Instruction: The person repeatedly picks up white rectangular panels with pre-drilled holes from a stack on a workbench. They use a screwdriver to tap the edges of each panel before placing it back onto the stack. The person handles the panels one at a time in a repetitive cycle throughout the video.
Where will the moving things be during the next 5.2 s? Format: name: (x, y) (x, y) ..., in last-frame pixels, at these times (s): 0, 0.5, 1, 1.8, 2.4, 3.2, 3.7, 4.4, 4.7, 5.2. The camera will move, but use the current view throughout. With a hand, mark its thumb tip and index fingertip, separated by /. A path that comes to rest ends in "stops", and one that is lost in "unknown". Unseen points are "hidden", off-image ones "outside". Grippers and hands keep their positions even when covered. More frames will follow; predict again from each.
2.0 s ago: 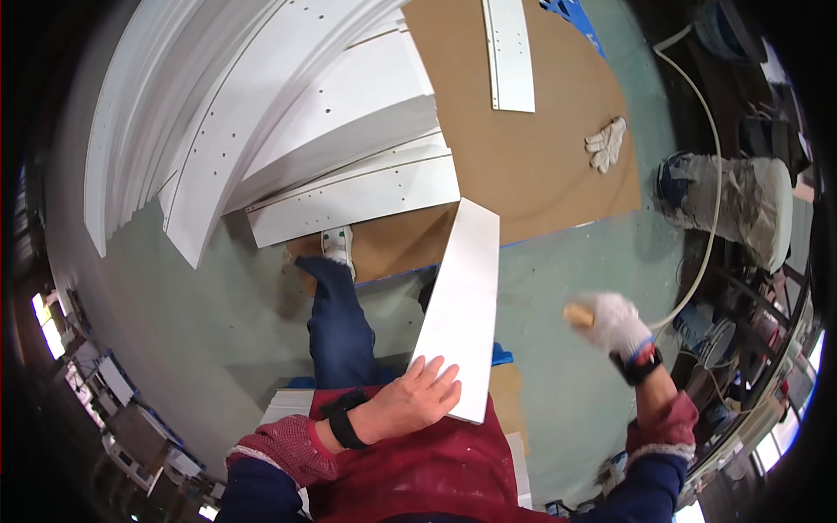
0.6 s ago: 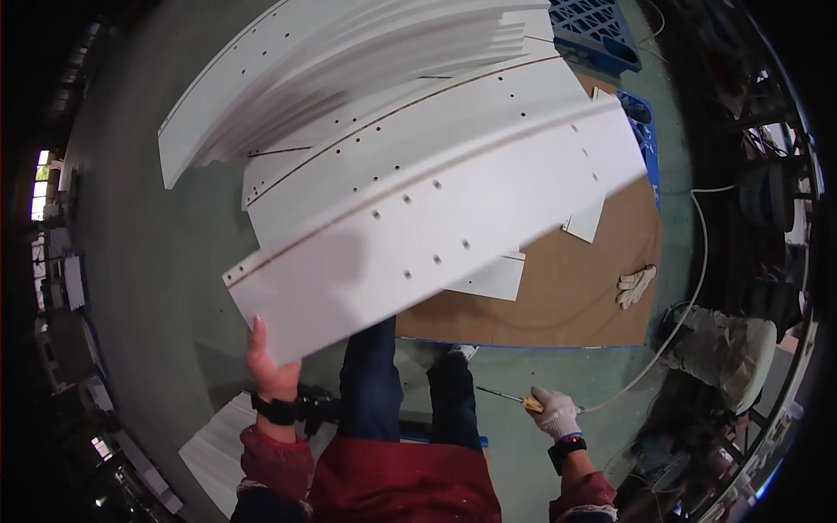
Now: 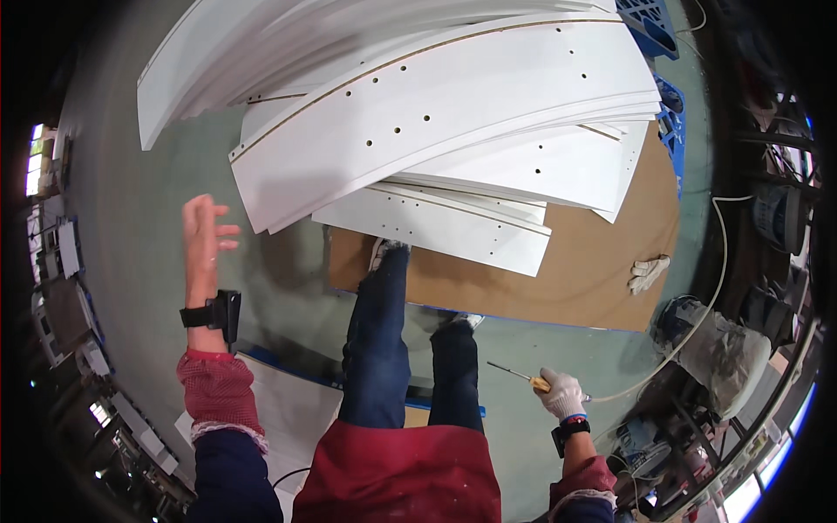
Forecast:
air blow gun with yellow handle: (538, 383) (526, 387) (521, 364) (516, 362) (575, 377) (597, 402) (573, 417) (544, 385) (542, 389) (528, 393)
white drilled panel: (432, 229) (429, 225) (438, 234) (467, 267) (529, 317) (554, 370) (556, 398) (419, 131) (423, 79) (423, 79)
left hand: (212, 205)/(219, 208) (320, 216)/(312, 214) (329, 252)/(327, 253) (360, 307)/(357, 277) (469, 343)/(461, 319) (492, 425)/(516, 409) (363, 418)/(365, 377) (215, 237)/(233, 218) (191, 215)/(178, 197) (328, 221)/(319, 216)
right hand: (535, 387)/(545, 381) (524, 389)/(532, 383) (523, 367)/(528, 355) (530, 358)/(534, 336) (574, 379)/(579, 368) (597, 401)/(601, 394) (569, 418)/(576, 415) (540, 388)/(548, 382) (539, 391)/(548, 386) (528, 394)/(534, 387)

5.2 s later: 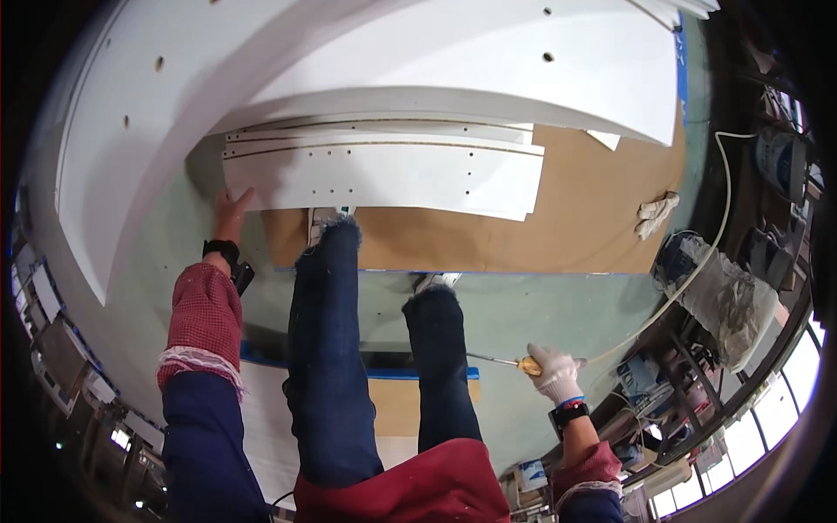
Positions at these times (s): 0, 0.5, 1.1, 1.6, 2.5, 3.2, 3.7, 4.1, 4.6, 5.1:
air blow gun with yellow handle: (527, 365) (534, 335) (593, 299) (600, 340) (624, 318) (591, 380) (546, 359) (544, 354) (521, 354) (513, 350)
white drilled panel: (382, 179) (385, 201) (540, 331) (613, 345) (587, 372) (560, 384) hidden outside outside outside
white drilled panel: hidden (502, 248) (502, 248) (502, 248) (502, 248) (502, 248) (502, 248) (502, 248) (502, 248) (410, 172)
left hand: (251, 192)/(242, 187) (230, 264)/(229, 246) (416, 406)/(400, 364) (459, 372)/(442, 348) (506, 437)/(526, 416) (430, 454)/(427, 423) (125, 411)/(130, 356) (76, 251)/(94, 223) (236, 216)/(213, 208) (259, 194)/(255, 199)
right hand: (528, 366)/(534, 358) (529, 336)/(532, 314) (596, 310)/(602, 284) (599, 341)/(604, 321) (627, 332)/(627, 327) (584, 381)/(592, 376) (541, 362)/(552, 355) (541, 358)/(551, 352) (521, 354)/(528, 347) (515, 350)/(518, 339)

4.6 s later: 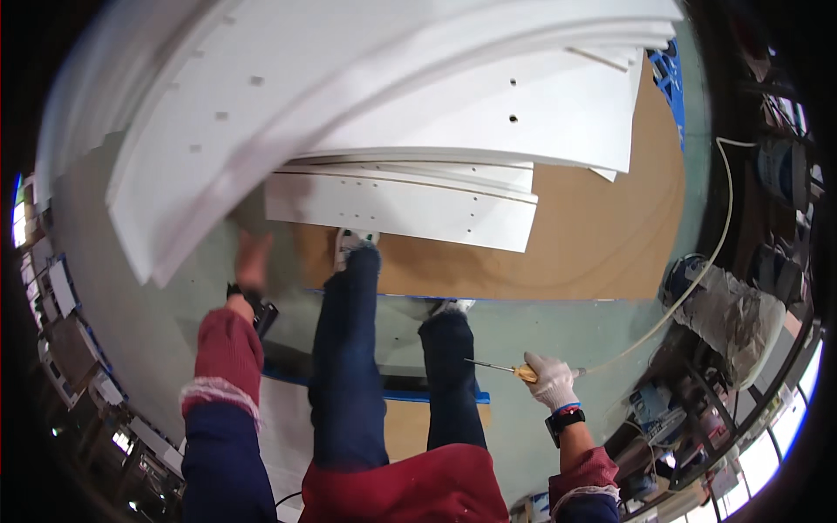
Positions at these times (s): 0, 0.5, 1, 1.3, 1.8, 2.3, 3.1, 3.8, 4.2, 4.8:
air blow gun with yellow handle: (524, 373) (517, 370) (524, 345) (585, 312) (636, 357) (624, 369) (579, 408) (540, 369) (534, 365) (520, 364)
white drilled panel: (399, 212) (410, 214) (409, 230) (500, 294) (638, 376) (629, 405) (631, 493) (245, 81) (266, 60) (298, 36)
left hand: (269, 238)/(248, 229) (290, 220)/(286, 225) (300, 286)/(290, 261) (341, 345)/(321, 299) (442, 389)/(478, 368) (515, 426)/(539, 407) (326, 439)/(327, 398) (118, 291)/(137, 263) (110, 236)/(132, 218) (125, 207)/(153, 201)
right hand: (525, 372)/(531, 366) (519, 370)/(523, 359) (514, 349)/(517, 323) (572, 325)/(583, 300) (630, 360)/(638, 345) (624, 382)/(628, 369) (572, 411)/(580, 406) (534, 372)/(545, 363) (531, 370)/(541, 360) (518, 368)/(528, 360)

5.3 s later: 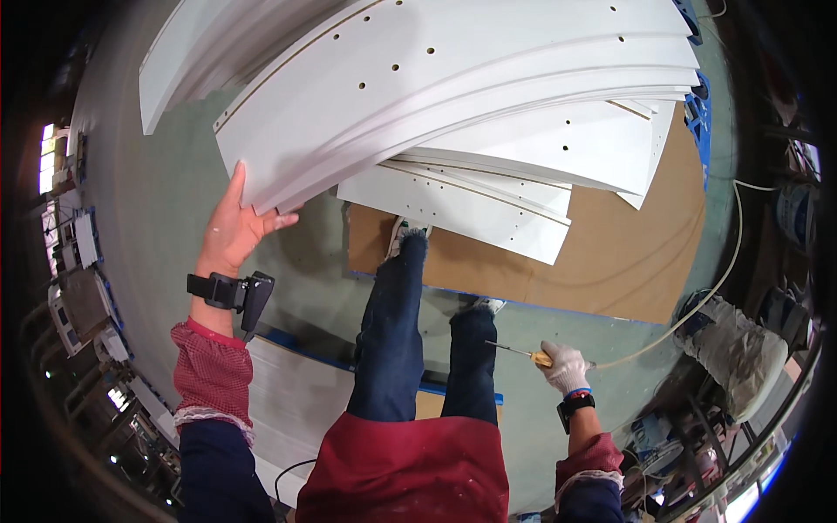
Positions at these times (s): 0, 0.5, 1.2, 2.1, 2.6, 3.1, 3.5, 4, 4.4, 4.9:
air blow gun with yellow handle: (540, 358) (542, 359) (537, 354) (530, 356) (543, 357) (601, 318) (611, 323) (615, 384) (607, 381) (568, 404)
white drilled panel: (425, 55) (422, 55) (405, 59) (451, 2) stops
white drilled panel: (454, 213) (454, 213) (454, 213) (467, 213) (486, 219) (545, 275) (601, 306) (598, 362) (595, 353) (589, 392)
left hand: (245, 165)/(276, 167) (240, 143)/(261, 147) (217, 183)/(247, 175) (342, 201)/(335, 209) (367, 224)/(368, 220) (447, 305)/(436, 269) (497, 318)/(486, 282) (513, 398)/(552, 393) (506, 401)/(542, 382) (375, 406)/(382, 345)
right hand: (538, 361)/(546, 353) (540, 363)/(548, 355) (536, 355)/(543, 346) (534, 357)/(538, 348) (545, 355)/(549, 338) (602, 325)/(607, 315) (599, 333)/(606, 321) (611, 391)/(619, 375) (607, 381)/(613, 371) (565, 406)/(573, 402)

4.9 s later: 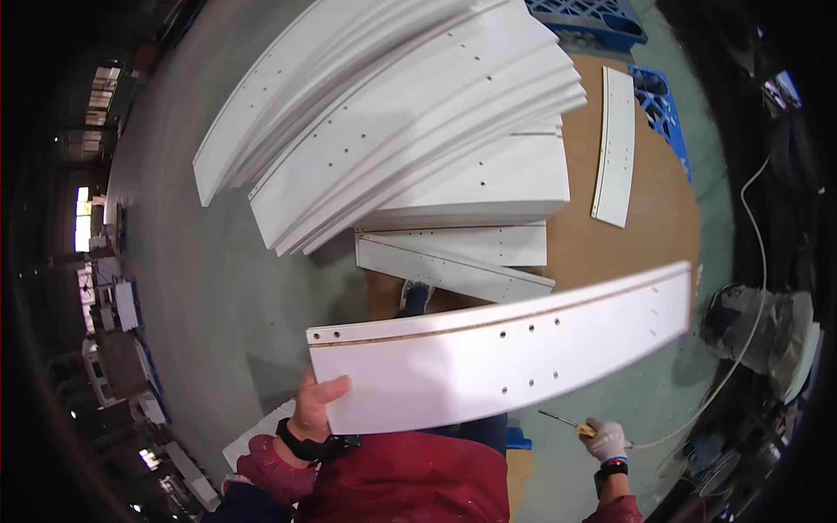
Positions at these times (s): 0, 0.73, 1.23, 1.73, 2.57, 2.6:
air blow gun with yellow handle: (585, 430) (552, 384) (537, 386) (540, 396) (526, 366) (530, 361)
white drilled panel: (510, 360) (364, 141) stops
white drilled panel: (451, 273) (451, 273) (451, 273) (452, 281) (471, 312) (473, 311)
left hand: (345, 384)/(356, 344) (240, 245)/(257, 233) (268, 269)/(268, 267) (364, 269)/(350, 267) (392, 318)/(389, 307) (393, 319)/(390, 308)
right hand: (582, 433)/(590, 427) (548, 390)/(558, 383) (538, 389)/(545, 384) (540, 394)/(548, 391) (542, 360)/(549, 345) (530, 367)/(536, 349)

